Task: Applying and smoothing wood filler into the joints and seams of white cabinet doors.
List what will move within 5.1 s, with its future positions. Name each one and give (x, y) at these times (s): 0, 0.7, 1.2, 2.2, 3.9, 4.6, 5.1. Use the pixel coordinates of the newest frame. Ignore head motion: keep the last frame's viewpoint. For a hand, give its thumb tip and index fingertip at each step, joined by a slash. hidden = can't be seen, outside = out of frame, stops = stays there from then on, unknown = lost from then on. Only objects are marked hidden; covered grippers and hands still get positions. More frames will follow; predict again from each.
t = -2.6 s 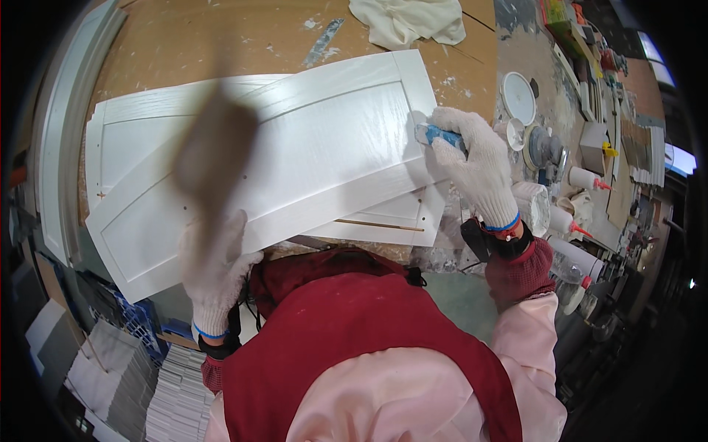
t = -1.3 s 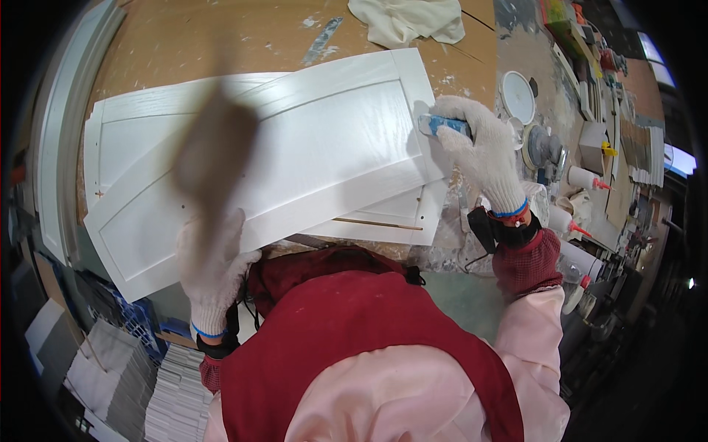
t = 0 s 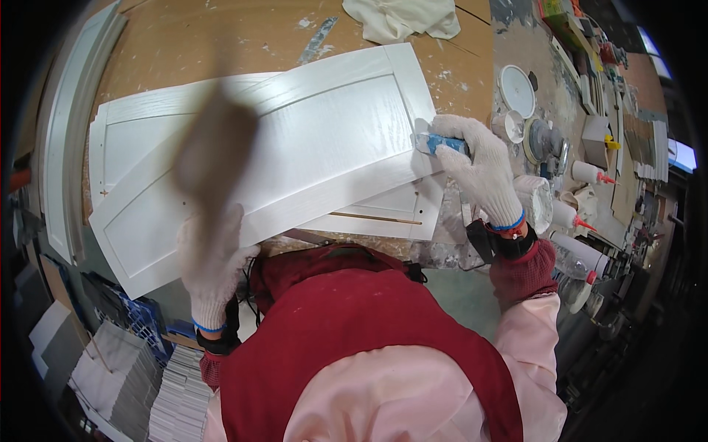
white cabinet door: (263, 162) (265, 161) (305, 167) (288, 151) (217, 178) (215, 180) (216, 170)
blue putty scraper: (440, 144) (451, 178) (330, 236) (281, 225) (296, 217) (303, 244) (266, 262)
small brown sandpaper piece: (304, 236) (304, 236) hidden hidden hidden (336, 274) (355, 210)
left hand: (253, 249)/(230, 208) (252, 248)/(227, 208) (359, 274)/(365, 228) (289, 218)/(284, 212) (302, 214)/(294, 207) (296, 234)/(296, 224) (262, 251)/(266, 240)
right hand: (444, 149)/(439, 127) (452, 183)/(448, 160) (338, 252)/(338, 210) (440, 224)/(445, 211) (300, 242)/(290, 219) (345, 278)/(342, 261) (454, 145)/(432, 131)

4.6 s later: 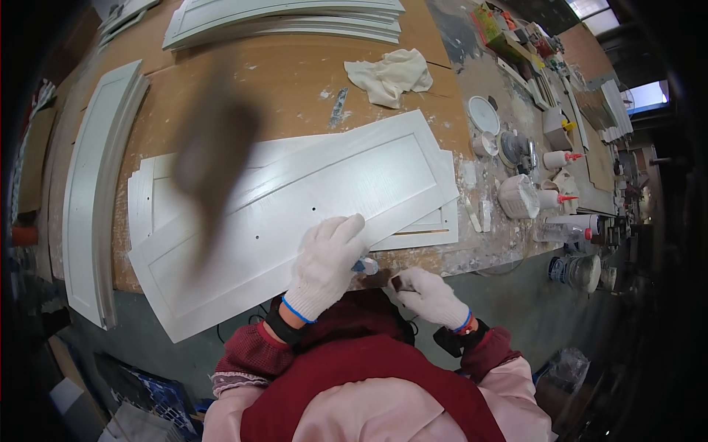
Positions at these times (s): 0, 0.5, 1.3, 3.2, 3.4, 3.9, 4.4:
white cabinet door: (288, 221) (285, 213) (314, 202) (316, 205) (321, 208) (302, 210) (286, 213)
blue putty scraper: (364, 266) (334, 290) (324, 294) (317, 288) (313, 282) (327, 258) (159, 298)
small brown sandpaper piece: (397, 283) (402, 228) (406, 135) (447, 189) (447, 200) (447, 228) (429, 205)
left hand: (355, 261)/(357, 249) (327, 283)/(332, 270) (329, 285)/(326, 271) (325, 281)/(320, 272) (323, 277)/(317, 270) (335, 257)/(332, 249) (172, 275)/(162, 267)
right hand: (397, 295)/(390, 282) (455, 166)/(436, 161) (419, 149)/(406, 143) (449, 216)/(440, 205) (456, 227)/(446, 220) (448, 243)/(442, 233) (428, 213)/(429, 196)

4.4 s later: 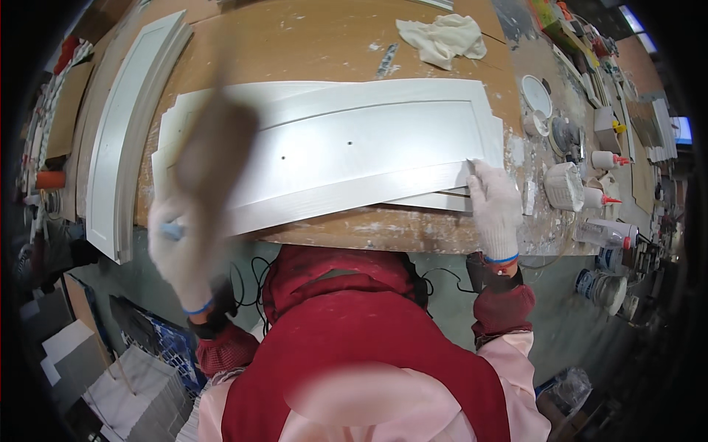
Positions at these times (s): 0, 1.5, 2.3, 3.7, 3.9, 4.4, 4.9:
white cabinet door: (317, 150) (333, 139) (334, 132) stops
blue putty scraper: (173, 231) (172, 211) (179, 206) stops
small brown sandpaper piece: (471, 167) (225, 206) hidden (210, 205) stops
right hand: (470, 178)/(472, 160) (233, 219)/(223, 201) (223, 232)/(210, 223) (228, 219)/(208, 203) (219, 220)/(198, 207) (222, 221)/(201, 211) (223, 220)/(203, 205)

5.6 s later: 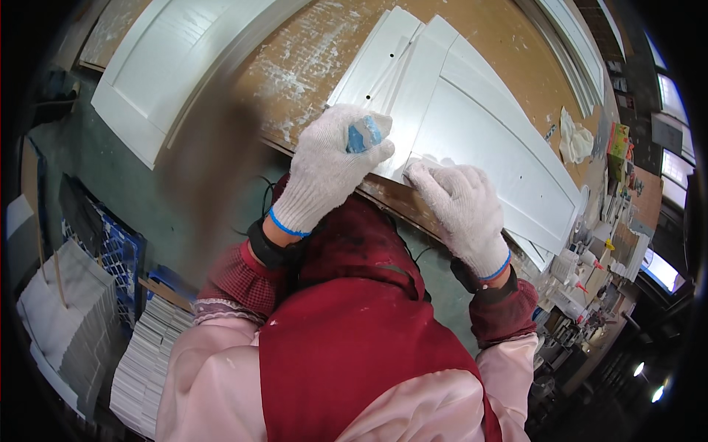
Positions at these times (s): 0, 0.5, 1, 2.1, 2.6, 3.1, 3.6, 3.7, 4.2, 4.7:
white cabinet door: (496, 157) (498, 157) (498, 158) (490, 156) (483, 164) (483, 164) (489, 162) (488, 161) (480, 149) (460, 144)
blue putty scraper: (364, 135) (367, 134) (369, 133) (348, 128) (286, 132) (419, 212) (501, 243) (515, 240) (540, 276) (547, 266)
small brown sandpaper piece: (408, 175) (412, 172) (409, 174) hidden (450, 231) (449, 223) stops
left hand: (386, 148)/(376, 125) (388, 147)/(377, 123) (389, 147)/(377, 122) (373, 143)/(368, 136) (326, 141)/(323, 130) (443, 232)/(442, 199) (523, 271)/(506, 204) (537, 275)/(517, 202) (495, 244)/(524, 220) (469, 220)/(506, 200)
right hand: (429, 199)/(414, 166) (429, 196)/(414, 167) (429, 199)/(411, 165) (394, 209)/(378, 189) (454, 251)/(454, 230) (456, 241)/(463, 217) (484, 262)/(517, 232) (492, 259)/(532, 236) (536, 284)/(545, 266) (549, 268)/(550, 263)

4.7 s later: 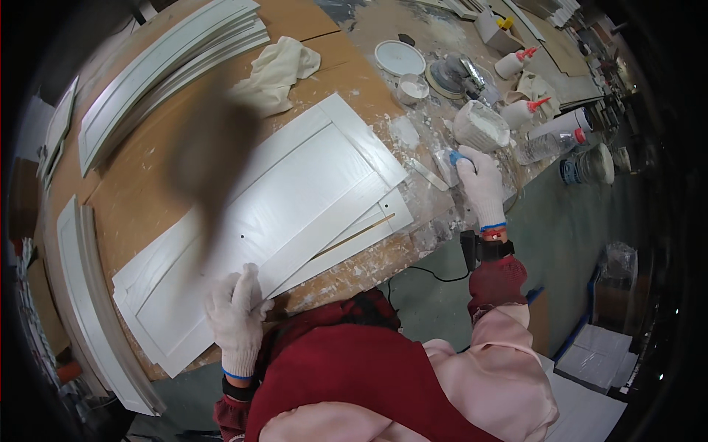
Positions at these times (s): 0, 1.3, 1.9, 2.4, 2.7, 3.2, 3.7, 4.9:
white cabinet door: (243, 230) (256, 234) (250, 222) (252, 222) (252, 223) (258, 221) (256, 220) hidden
blue putty scraper: (459, 159) (378, 191) (263, 322) (240, 332) (250, 326) (243, 329) (240, 330) (257, 317)
left hand: (261, 306)/(245, 269) (180, 351)/(160, 349) (164, 355)/(155, 349) (167, 351)/(157, 343) stops
right hand: (461, 161)/(460, 150) (381, 188)/(368, 166) (270, 317)/(240, 316) (251, 327)/(224, 329) (262, 324)/(235, 323) (254, 329)/(230, 325) (253, 328)/(229, 327) (270, 316)/(242, 315)

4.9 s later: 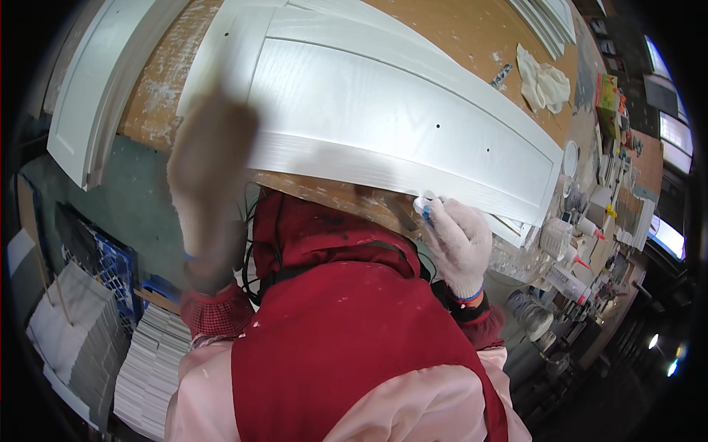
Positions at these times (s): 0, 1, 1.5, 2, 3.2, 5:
white cabinet door: hidden (416, 118) (388, 112) (369, 110) (346, 81) (340, 81)
blue putty scraper: (425, 210) (397, 201) (384, 206) (309, 141) (289, 142) (290, 141)
right hand: (427, 218)/(425, 198) (409, 212)/(402, 193) (391, 212)/(384, 180) (309, 148)/(307, 121) (287, 147)/(295, 123) (291, 147)/(296, 121)

